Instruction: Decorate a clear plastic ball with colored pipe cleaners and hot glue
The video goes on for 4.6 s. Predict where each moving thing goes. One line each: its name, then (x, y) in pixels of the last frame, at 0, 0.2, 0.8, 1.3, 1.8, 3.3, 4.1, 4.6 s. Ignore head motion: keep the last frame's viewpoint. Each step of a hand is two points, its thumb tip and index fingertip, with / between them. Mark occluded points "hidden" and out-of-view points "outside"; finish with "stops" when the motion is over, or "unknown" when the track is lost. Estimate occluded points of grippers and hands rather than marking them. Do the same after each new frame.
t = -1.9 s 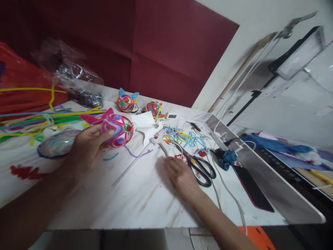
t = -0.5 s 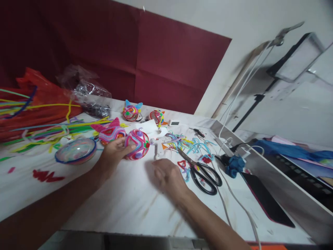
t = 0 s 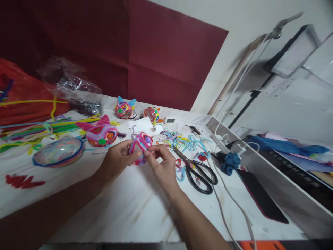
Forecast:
plastic ball with pink and purple pipe cleaners: (141, 147) (140, 149) (141, 151) (141, 153) (140, 156) (139, 157) (138, 158) (140, 155)
short light blue pipe cleaner piece: (141, 144) (139, 146) (141, 149) (141, 151) (140, 162) (137, 161) (136, 162) (141, 159)
left hand: (146, 154)/(141, 146) (145, 159)/(141, 147) (142, 158)/(141, 147) (143, 159)/(143, 147) (143, 160)/(145, 152) (137, 160)/(139, 140) (137, 160)/(139, 153) (136, 158)/(136, 151)
right hand: (146, 151)/(147, 151) (145, 153)/(147, 153) (146, 155)/(150, 150) (144, 158)/(144, 140) (145, 158)/(143, 142) (147, 156)/(145, 143) stops

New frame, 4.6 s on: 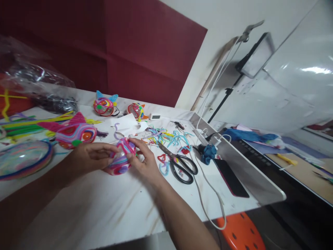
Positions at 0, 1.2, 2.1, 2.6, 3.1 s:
plastic ball with pink and purple pipe cleaners: (120, 156) (98, 139) (86, 124) (92, 130) (93, 140)
white hot glue gun: (140, 128) (138, 127) (158, 122) (149, 129) (135, 141)
short light blue pipe cleaner piece: (120, 160) (98, 144) hidden hidden hidden
left hand: (115, 160)/(116, 151) (95, 143)/(88, 128) (65, 134)/(54, 112) (74, 138)/(66, 116) (89, 140)/(78, 127)
right hand: (127, 154)/(126, 139) (136, 138)/(136, 131) (158, 126)/(162, 118) unknown

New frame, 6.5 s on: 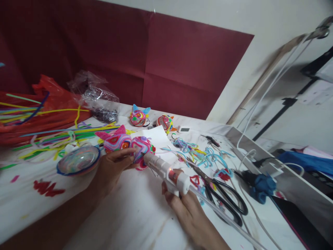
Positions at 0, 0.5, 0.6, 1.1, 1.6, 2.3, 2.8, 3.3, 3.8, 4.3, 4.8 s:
plastic ball with pink and purple pipe cleaners: (140, 151) (140, 151) (140, 151) (137, 149) (136, 149) (143, 150) (144, 150) (144, 152) (147, 157) (149, 161) (150, 161)
white hot glue gun: (166, 173) (165, 176) (165, 177) (173, 161) (165, 168) (182, 187) stops
left hand: (139, 157)/(135, 148) (138, 157)/(134, 149) (137, 156)/(134, 148) (134, 152)/(130, 144) (135, 156)/(132, 146) (141, 164)/(139, 152) (142, 164)/(138, 151) (141, 162)/(134, 142) (144, 168)/(137, 143) (146, 170)/(140, 142) (147, 172)/(141, 142)
right hand: (170, 191)/(162, 188) (168, 193)/(161, 188) (168, 194)/(162, 188) (177, 178)/(173, 165) (174, 178)/(168, 171) (144, 166)/(142, 159) (145, 166)/(144, 157) (150, 162)/(144, 154) (155, 162)/(150, 160) (157, 165)/(151, 165) (158, 167)/(161, 155)

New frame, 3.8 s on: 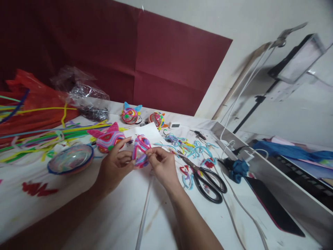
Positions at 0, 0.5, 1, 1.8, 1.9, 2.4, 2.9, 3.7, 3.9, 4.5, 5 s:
plastic ball with pink and purple pipe cleaners: (141, 151) (143, 154) (144, 155) (145, 167) stops
left hand: (139, 161)/(130, 139) (140, 162)/(133, 138) (141, 164)/(134, 138) (140, 173)/(138, 140) (140, 173)/(138, 140) (140, 167)/(137, 140) (139, 171)/(140, 143) (139, 171)/(135, 140) (139, 171)/(136, 141) (140, 171)/(141, 164) (140, 171)/(142, 172)
right hand: (149, 155)/(144, 154) (150, 158)/(145, 158) (151, 159)/(154, 149) (152, 170)/(146, 144) (152, 170)/(146, 144) (153, 171)/(147, 145) (153, 170)/(149, 144) (152, 170)/(148, 145) (151, 170)/(148, 146) (153, 171)/(149, 145) (154, 171)/(150, 145)

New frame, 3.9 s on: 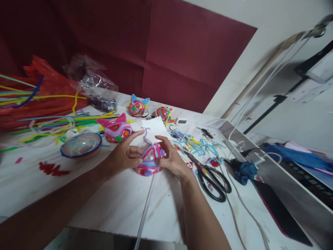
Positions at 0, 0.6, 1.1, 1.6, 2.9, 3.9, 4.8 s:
left hand: (145, 161)/(142, 132) (146, 161)/(147, 155) (146, 162)/(147, 163) stops

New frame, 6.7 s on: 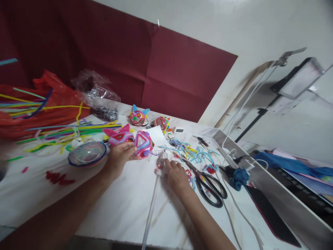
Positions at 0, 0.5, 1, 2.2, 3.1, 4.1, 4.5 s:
white hot glue gun: (161, 164) (179, 155) (172, 166) (164, 173) stops
right hand: (171, 173)/(164, 163) (178, 166)/(180, 153) (170, 178)/(170, 163) (165, 182)/(162, 165) (165, 185)/(162, 167) stops

